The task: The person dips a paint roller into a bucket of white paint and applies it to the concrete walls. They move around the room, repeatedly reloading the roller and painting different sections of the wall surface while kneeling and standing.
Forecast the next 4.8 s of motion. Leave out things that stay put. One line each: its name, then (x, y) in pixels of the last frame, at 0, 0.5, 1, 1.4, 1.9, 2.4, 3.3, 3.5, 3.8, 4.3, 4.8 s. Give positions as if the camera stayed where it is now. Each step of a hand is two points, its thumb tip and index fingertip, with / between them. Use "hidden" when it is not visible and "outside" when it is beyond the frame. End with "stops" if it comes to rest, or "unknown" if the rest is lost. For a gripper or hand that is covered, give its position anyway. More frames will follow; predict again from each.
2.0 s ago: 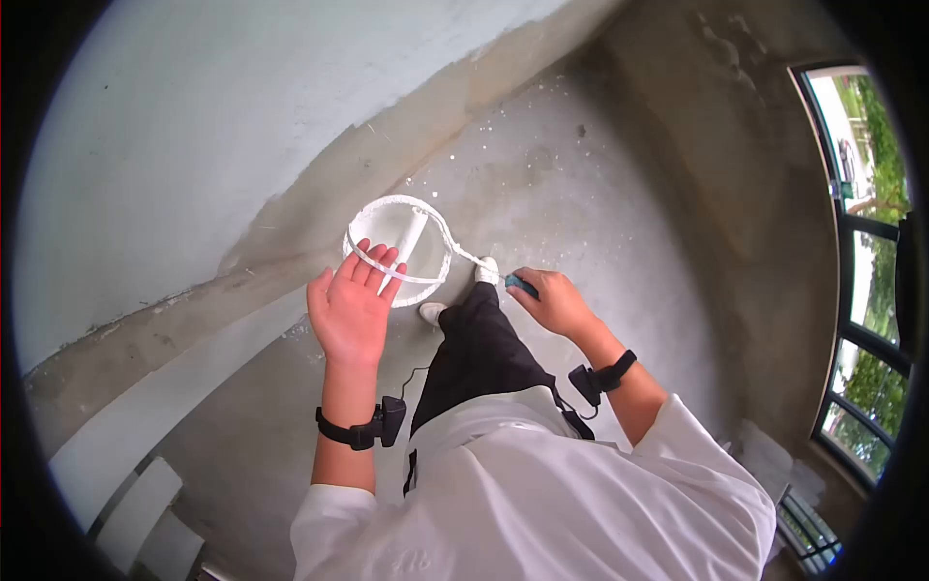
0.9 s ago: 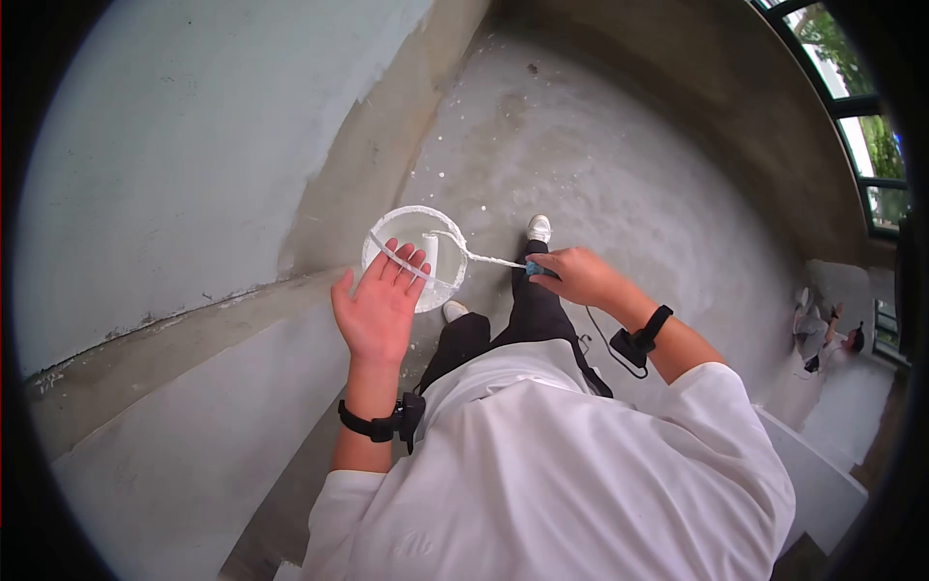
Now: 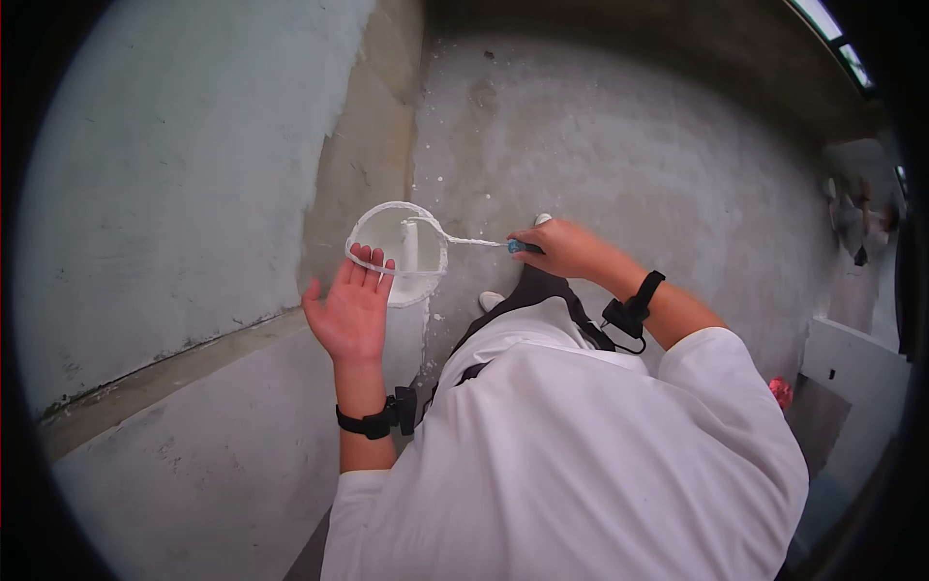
white paint bucket: (396, 254) (398, 238) (390, 265) (404, 317) (420, 354) (424, 352) stops
paint roller with blue handle: (453, 240) (453, 187) (359, 149) (350, 167) (353, 160) (353, 205) (350, 205) (349, 152) (345, 187) (346, 163) (345, 234)
left hand: (312, 278)/(357, 245) (330, 262)/(363, 241) (354, 298)/(373, 287) (368, 348)/(384, 339) (389, 385)/(405, 380) (395, 384)/(410, 380) (400, 372)/(413, 371) (401, 378)/(413, 377) stops
right hand: (522, 255)/(516, 241) (512, 216)/(511, 212) (384, 170)/(380, 183) (366, 188)/(360, 200) (373, 177)/(367, 190) (374, 223)/(372, 237) (374, 225)/(382, 238) (366, 171)/(369, 186) (365, 211)/(369, 226) (365, 184)/(366, 199) (369, 254)/(374, 269)

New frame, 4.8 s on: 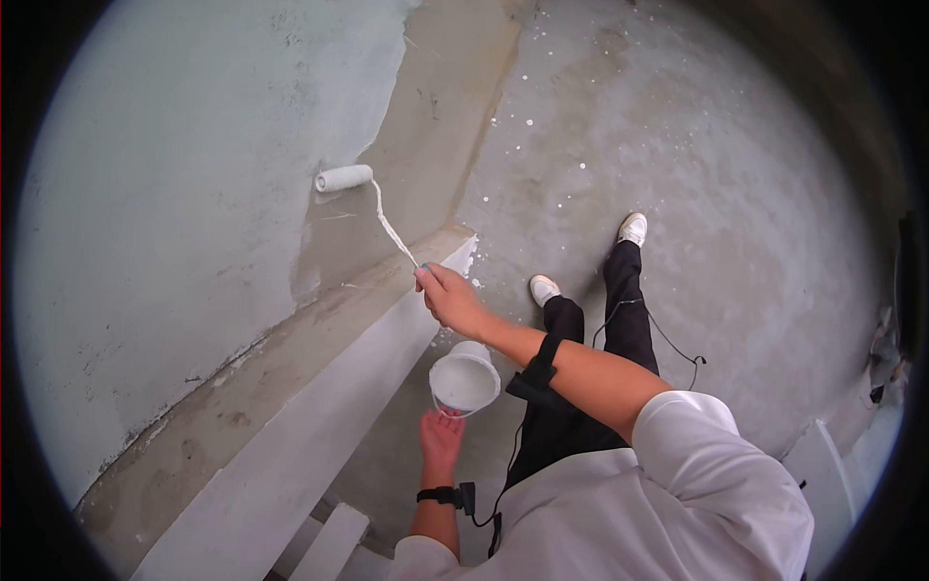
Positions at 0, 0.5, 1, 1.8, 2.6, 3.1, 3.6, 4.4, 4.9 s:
white paint bucket: (464, 378) (464, 380) (462, 382) (464, 376) (465, 375) (462, 375) (457, 379) (454, 365) (469, 335)
paint roller with blue handle: (385, 222) (373, 203) (411, 96) (420, 67) (422, 85) (382, 203) (381, 211) (435, 150) (466, 124)
left hand: (428, 411)/(442, 411) (430, 414)/(443, 414) (423, 415)/(441, 414) (419, 411)/(439, 410) (419, 408)/(439, 407) (418, 410)/(438, 408) (418, 413)/(437, 412) (423, 384)/(434, 386) (443, 365)/(454, 366)
right hand: (419, 271)/(424, 293) (405, 261)/(409, 283) (438, 148)/(436, 176) (442, 113)/(439, 142) (444, 130)/(439, 159) (413, 251)/(416, 276) (415, 261)/(419, 283) (493, 200)/(511, 204) (526, 168)/(536, 173)

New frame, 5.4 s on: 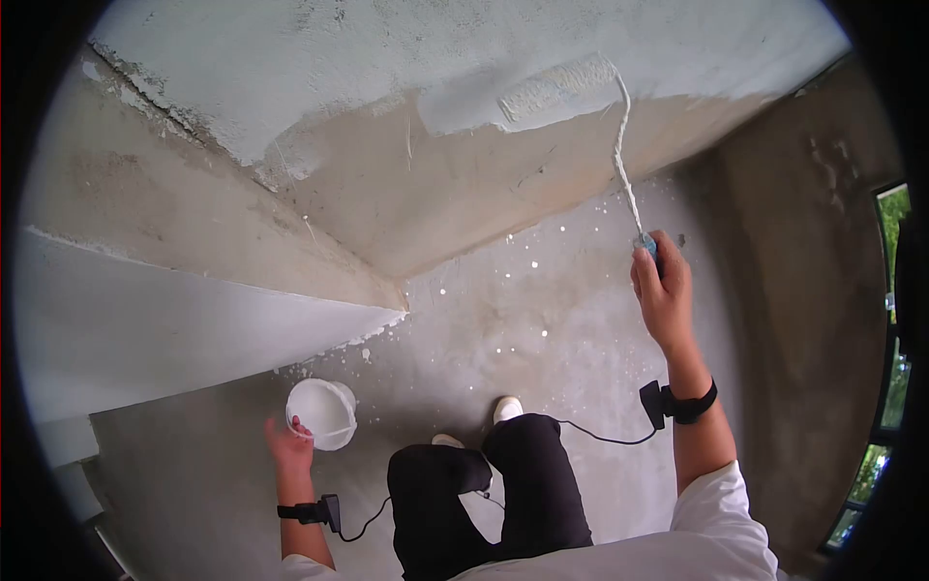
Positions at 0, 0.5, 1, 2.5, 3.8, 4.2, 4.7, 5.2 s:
white paint bucket: (321, 413) (304, 399) stops
paint roller with blue handle: (618, 157) (593, 115) (582, 129) (500, 198) (479, 213) (468, 219) (475, 209) (446, 247)
left hand: (269, 414)/(291, 414) (229, 385)/(250, 377) (225, 382)/(254, 372) (228, 375)/(241, 380) stops
right hand: (636, 248)/(640, 260) (610, 203)/(614, 225) (602, 216)/(604, 230) (513, 270)/(506, 290) (495, 287)/(490, 303) (490, 287)/(485, 305) (504, 285)/(496, 300) (523, 336)/(528, 318)

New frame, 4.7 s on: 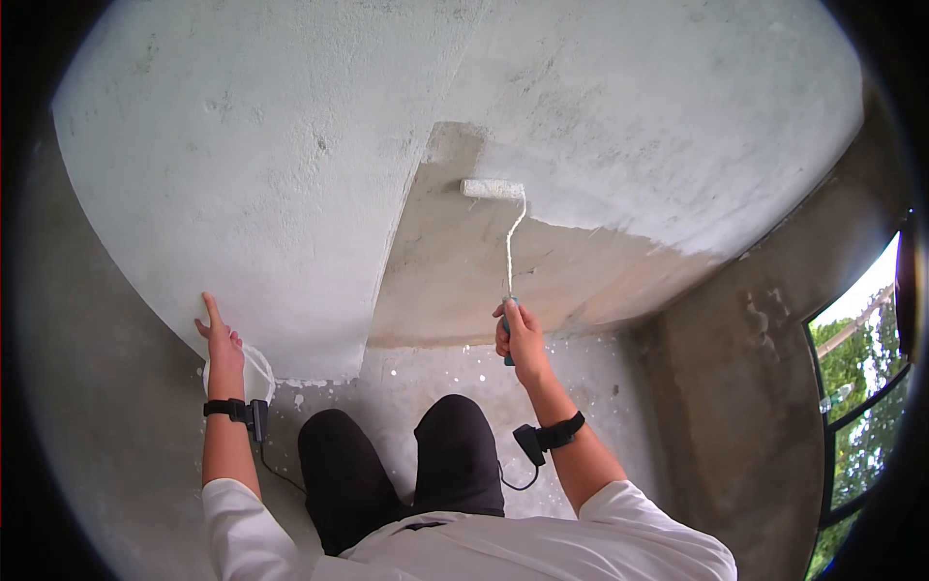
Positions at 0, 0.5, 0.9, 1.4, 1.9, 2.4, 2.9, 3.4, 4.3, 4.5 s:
paint roller with blue handle: (509, 241) (494, 245) (488, 207) (485, 203) (480, 206) (489, 206) (491, 200) (492, 206) (474, 185) (470, 205)
right hand: (510, 302)/(497, 318) (525, 327)/(530, 318) (552, 260)/(563, 249) (543, 248)/(565, 255) (533, 252)/(554, 270) (539, 256)/(558, 274) (537, 254)/(556, 277) (537, 264)/(553, 287) (498, 257)/(504, 292) (490, 274)/(491, 302)

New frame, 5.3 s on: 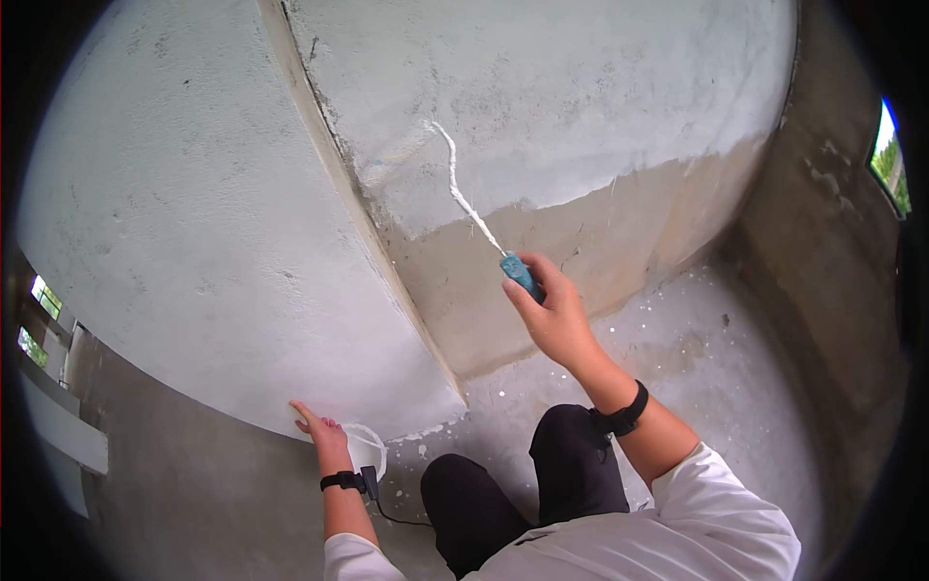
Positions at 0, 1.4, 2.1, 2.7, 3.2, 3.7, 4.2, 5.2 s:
paint roller with blue handle: (454, 192) (441, 269) (436, 260) (432, 234) (428, 229) (446, 283) (452, 284) (487, 269)
right hand: (511, 282)/(519, 270) (455, 333)/(459, 347) (450, 328)/(455, 343) (453, 306)/(459, 324) (450, 308)/(455, 322) (459, 341)/(465, 353) (479, 341)/(482, 356) (514, 322)/(514, 346)

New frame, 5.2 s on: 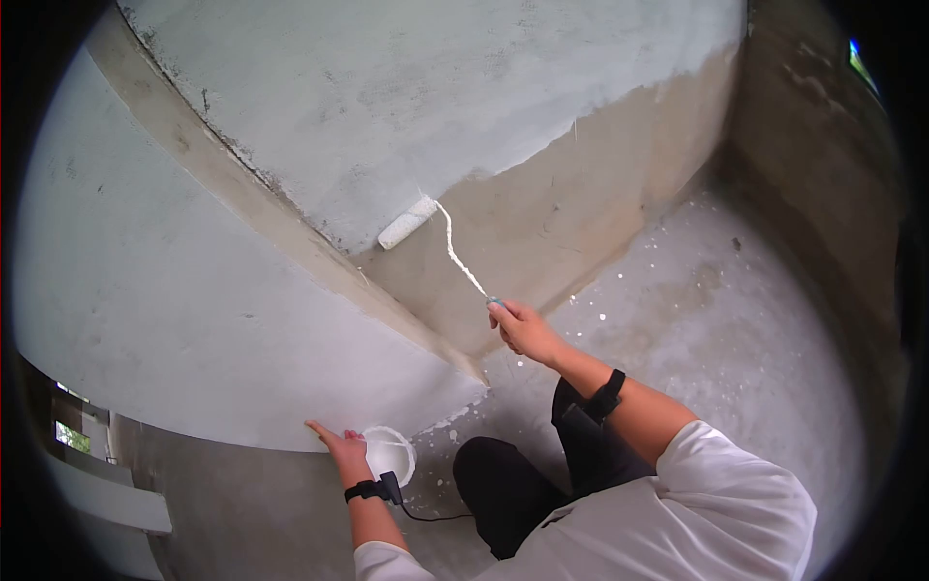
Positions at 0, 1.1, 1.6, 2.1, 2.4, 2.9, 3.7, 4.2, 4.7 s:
paint roller with blue handle: (451, 253) (506, 210) (515, 218) (537, 164) (551, 84) (543, 83) (571, 114) (604, 27) (560, 145)
right hand: (491, 302)/(498, 326) (535, 261)/(537, 287) (549, 267)/(552, 295) (551, 226)/(546, 254) (574, 152)/(567, 183) (566, 146)/(556, 178) (584, 172)/(576, 198) (620, 78)/(612, 105) (568, 203)/(566, 231)

